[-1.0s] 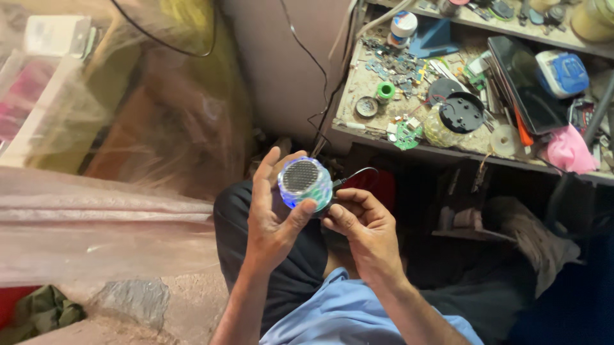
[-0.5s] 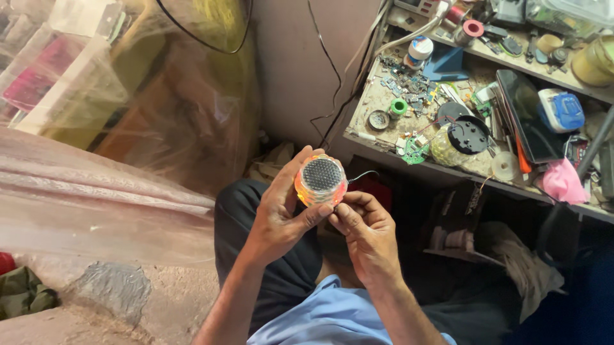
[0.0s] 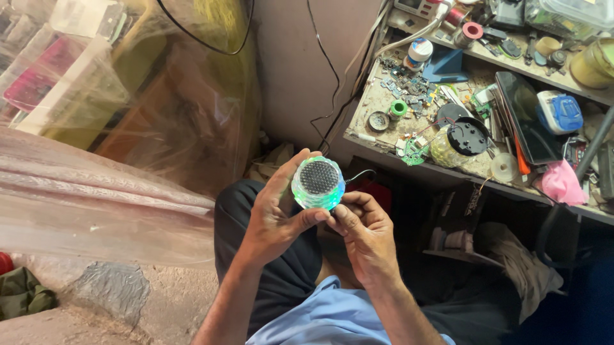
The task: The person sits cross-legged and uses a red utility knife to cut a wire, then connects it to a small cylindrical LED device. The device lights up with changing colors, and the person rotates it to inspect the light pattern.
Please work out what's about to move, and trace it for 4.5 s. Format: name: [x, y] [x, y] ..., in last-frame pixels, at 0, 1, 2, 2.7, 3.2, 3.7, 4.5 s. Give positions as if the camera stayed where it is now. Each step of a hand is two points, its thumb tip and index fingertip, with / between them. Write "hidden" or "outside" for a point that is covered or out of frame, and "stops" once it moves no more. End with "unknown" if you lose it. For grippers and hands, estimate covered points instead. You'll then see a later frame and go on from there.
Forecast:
left hand: [327, 216]/[305, 151] [306, 188]/[297, 157] [306, 189]/[295, 161] [307, 196]/[296, 152] [312, 207]/[299, 158] [307, 207]/[298, 165] [306, 204]/[297, 164]

